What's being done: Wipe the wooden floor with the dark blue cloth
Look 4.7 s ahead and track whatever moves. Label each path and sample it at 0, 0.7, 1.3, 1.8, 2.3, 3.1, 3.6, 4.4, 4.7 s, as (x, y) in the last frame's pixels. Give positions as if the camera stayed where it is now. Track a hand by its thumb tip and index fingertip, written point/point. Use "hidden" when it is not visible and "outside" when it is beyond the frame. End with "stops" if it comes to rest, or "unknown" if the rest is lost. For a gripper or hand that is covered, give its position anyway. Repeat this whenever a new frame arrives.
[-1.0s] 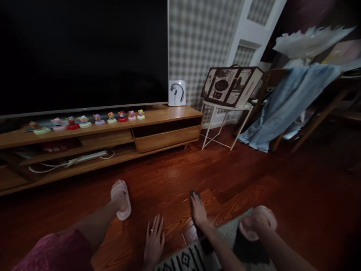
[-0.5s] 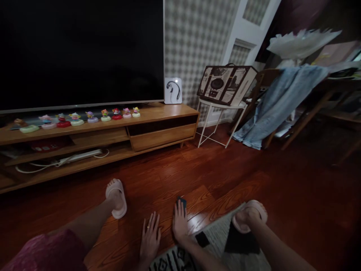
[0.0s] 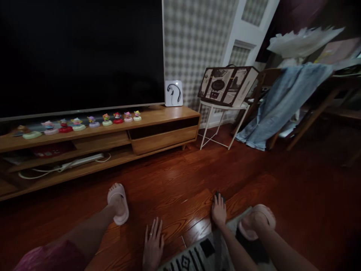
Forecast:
dark blue cloth: (218, 198) (195, 198) (180, 210) (222, 197) (186, 188) (230, 194) (176, 212) (191, 217) (223, 212)
right hand: (214, 203)/(214, 195) (193, 208)/(191, 199) (172, 223)/(174, 210) (218, 201)/(220, 195) (180, 194)/(182, 187) (224, 197)/(227, 192) (168, 225)/(170, 212) (177, 224)/(186, 214) (212, 213)/(220, 208)

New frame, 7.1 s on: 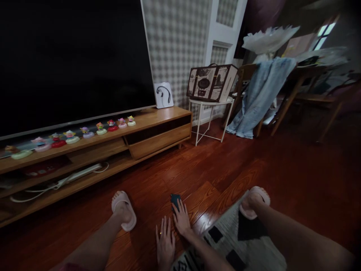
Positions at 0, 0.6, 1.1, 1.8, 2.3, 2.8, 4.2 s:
dark blue cloth: (176, 201) (226, 195) (173, 200) (172, 200) (157, 211) (157, 204) (177, 209)
left hand: (172, 236)/(172, 220) (172, 236)/(172, 219) (173, 236)/(175, 219) (183, 213)/(181, 200) (168, 214)/(164, 204) (162, 210)/(160, 200) (186, 223)/(183, 210)
right hand: (175, 214)/(172, 203) (218, 199)/(222, 192) (173, 212)/(170, 202) (197, 212)/(196, 202) stops

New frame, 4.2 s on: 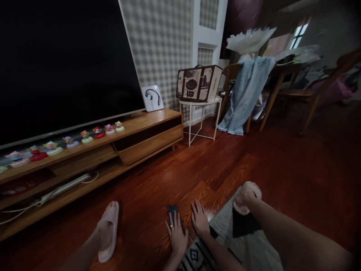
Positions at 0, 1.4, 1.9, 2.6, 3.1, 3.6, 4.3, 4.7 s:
dark blue cloth: (173, 212) (123, 211) (168, 207) (156, 208) (137, 207) (179, 212) (156, 211) (152, 204)
left hand: (182, 226)/(178, 213) (133, 211)/(128, 205) (177, 218)/(172, 207) (162, 219)/(159, 206) (143, 212)/(141, 203) (187, 225)/(184, 212) (166, 221)/(162, 210) (159, 213)/(158, 205)

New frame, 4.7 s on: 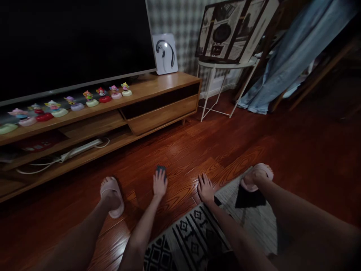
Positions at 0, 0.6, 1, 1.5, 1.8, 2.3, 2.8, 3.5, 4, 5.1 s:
dark blue cloth: (161, 172) (186, 181) (133, 177) (187, 184) (141, 174) (185, 184) (132, 183) (152, 172) (184, 185) (196, 168)
left hand: (168, 180)/(167, 173) (192, 193)/(192, 182) (152, 180)/(147, 173) (194, 198)/(193, 186) (152, 179)/(148, 171) (192, 197)/(190, 185) (130, 184)/(125, 176) (161, 179)/(157, 171) (194, 198)/(189, 186) (162, 199)/(158, 184)
right hand: (199, 183)/(198, 175) (199, 183)/(198, 175) (199, 183)/(198, 174) (199, 183)/(198, 174) (198, 183)/(198, 174) (198, 183)/(198, 174) (198, 183)/(198, 174) (198, 183)/(198, 174) (199, 183)/(198, 173) (196, 177)/(191, 169)

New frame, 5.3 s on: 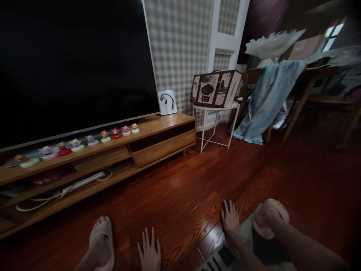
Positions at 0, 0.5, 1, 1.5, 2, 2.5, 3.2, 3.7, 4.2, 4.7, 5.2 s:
dark blue cloth: (227, 206) (177, 224) (182, 213) (187, 203) (214, 199) (196, 198) (174, 215) (236, 201) (172, 218) (242, 202) (169, 199)
left hand: (160, 251)/(155, 227) (161, 250)/(155, 226) (161, 250)/(155, 227) (161, 248)/(156, 227) (155, 241)/(151, 229) (158, 247)/(155, 227) (157, 244)/(154, 228) (155, 241)/(151, 228) stops
right hand: (220, 209)/(222, 198) (179, 236)/(172, 223) unknown

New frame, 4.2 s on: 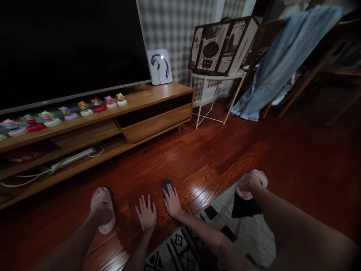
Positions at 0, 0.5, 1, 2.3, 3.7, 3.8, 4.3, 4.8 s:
dark blue cloth: (167, 186) (230, 172) (164, 171) (157, 178) (183, 169) (198, 166) (171, 194) (199, 169)
right hand: (166, 198)/(164, 188) (223, 174)/(227, 168) (163, 181)/(163, 173) (157, 187)/(154, 178) (183, 179)/(182, 169) (195, 172)/(196, 164) (170, 206)/(167, 195) (195, 175)/(195, 168)

